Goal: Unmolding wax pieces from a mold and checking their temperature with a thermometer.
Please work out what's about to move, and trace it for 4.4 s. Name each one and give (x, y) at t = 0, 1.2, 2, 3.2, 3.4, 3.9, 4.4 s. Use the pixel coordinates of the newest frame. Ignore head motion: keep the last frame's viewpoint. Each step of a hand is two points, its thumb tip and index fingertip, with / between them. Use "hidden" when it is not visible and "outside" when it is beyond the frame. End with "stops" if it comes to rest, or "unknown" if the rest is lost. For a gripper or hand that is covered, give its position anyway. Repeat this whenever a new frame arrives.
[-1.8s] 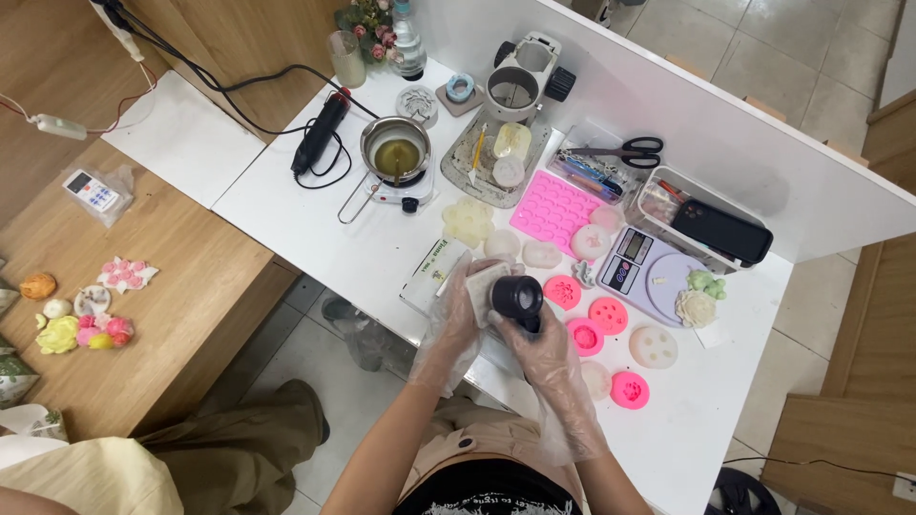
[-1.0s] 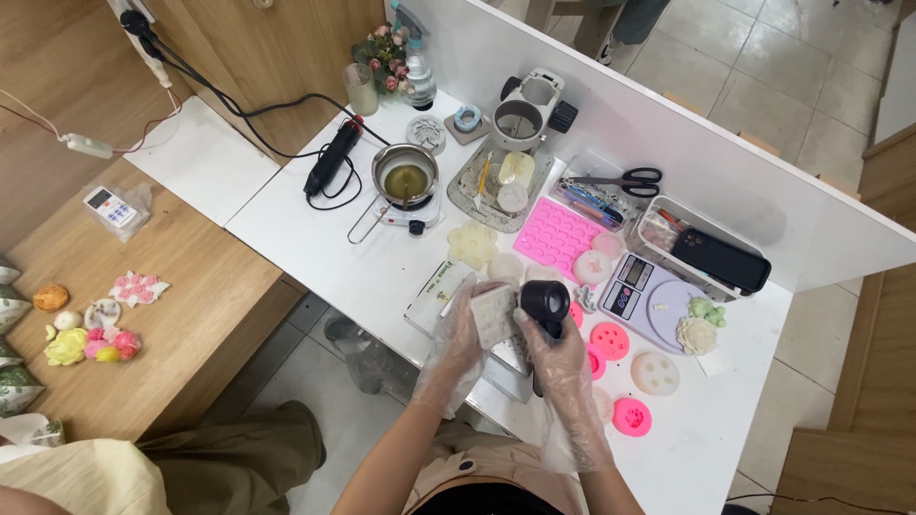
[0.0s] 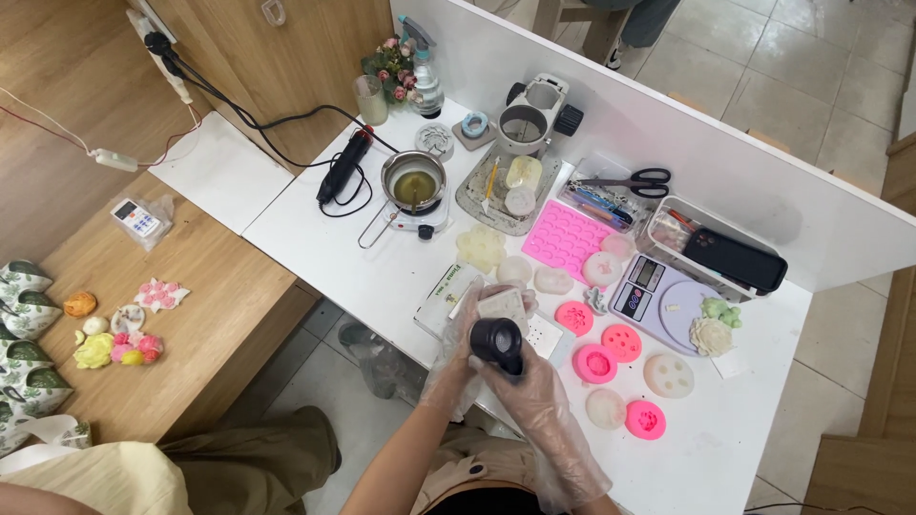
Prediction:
black handheld fan: (499, 349) (570, 337) (533, 340) (539, 337) (548, 336) (564, 329) (596, 352)
left hand: (477, 286)/(513, 288) (476, 283)/(512, 287) (479, 284)/(514, 289) (482, 281)/(513, 285) (481, 277)/(515, 282) (470, 276)/(515, 281) (496, 305)/(514, 293)
right hand: (477, 363)/(494, 337) (545, 334)/(557, 330) (512, 344)/(523, 338) (508, 352)/(527, 337) (526, 344)/(544, 334) (545, 331)/(555, 323) (581, 342)/(566, 338)

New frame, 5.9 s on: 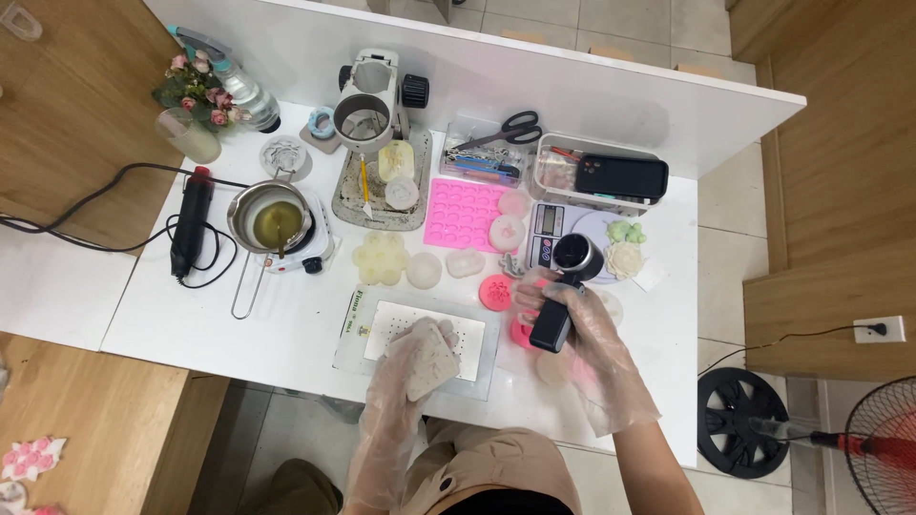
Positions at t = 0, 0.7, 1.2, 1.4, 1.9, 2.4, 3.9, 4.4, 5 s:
black handheld fan: (564, 289) (572, 193) (568, 177) (557, 166) (568, 174) stops
square off-white mold: (428, 360) (415, 340) (412, 341) stops
clear plastic glove: hidden hidden hidden hidden (441, 368) (446, 382) (585, 327) (552, 336) (547, 342)
left hand: (406, 342)/(422, 326) (422, 322)/(410, 314) (418, 321)/(392, 298) (387, 300)/(390, 276) (423, 300)/(478, 281) (437, 316)/(502, 302) outside unknown
right hand: (549, 289)/(539, 273) (562, 194)/(550, 188) (563, 173)/(565, 189) (562, 184)/(580, 181) (505, 266)/(516, 283) (521, 273)/(521, 281) (652, 248)/(656, 257) (610, 265)/(614, 269) (600, 269)/(603, 278)

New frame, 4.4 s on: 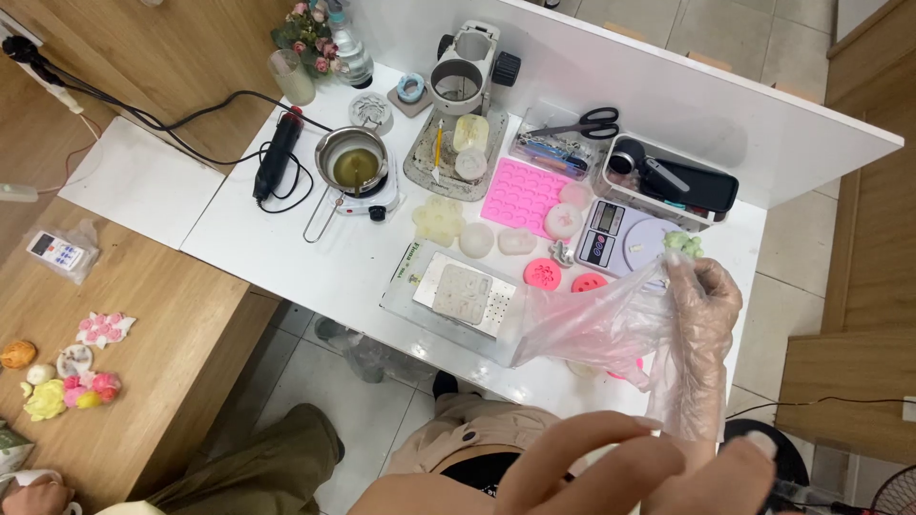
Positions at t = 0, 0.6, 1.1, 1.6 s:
clear plastic glove: (597, 322) (592, 326) (590, 328) (615, 305)
right hand: (673, 262)/(675, 268) (662, 264)/(662, 274) (659, 266)/(661, 277) (660, 269)/(662, 281)

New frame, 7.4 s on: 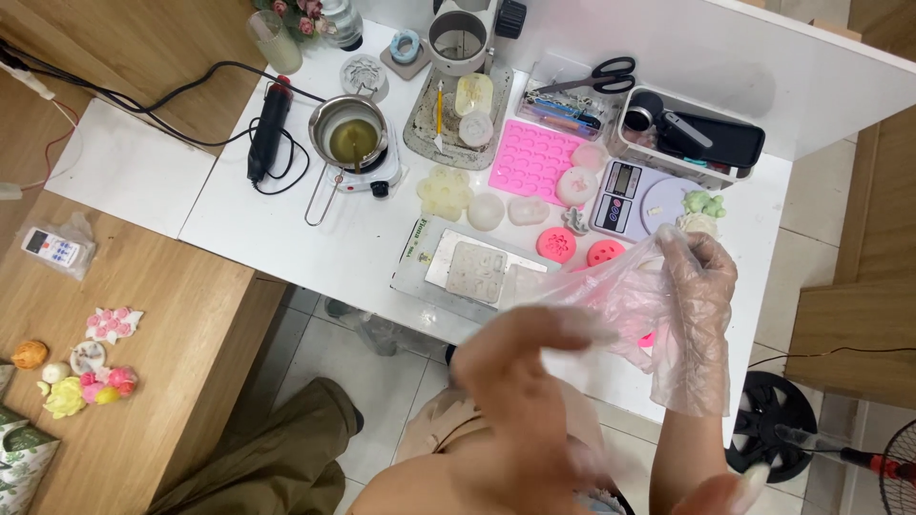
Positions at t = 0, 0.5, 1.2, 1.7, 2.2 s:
clear plastic glove: (608, 296) (631, 302) (606, 283) (558, 234) (518, 204)
left hand: outside/(586, 389) (622, 449)/(553, 272) (396, 441)/(453, 443) (358, 327)/(371, 334) (324, 368)/(335, 374)
right hand: (668, 236)/(671, 246) (667, 235)/(669, 246) (699, 231)/(693, 248) (646, 186)/(638, 199) (562, 179)/(600, 181)

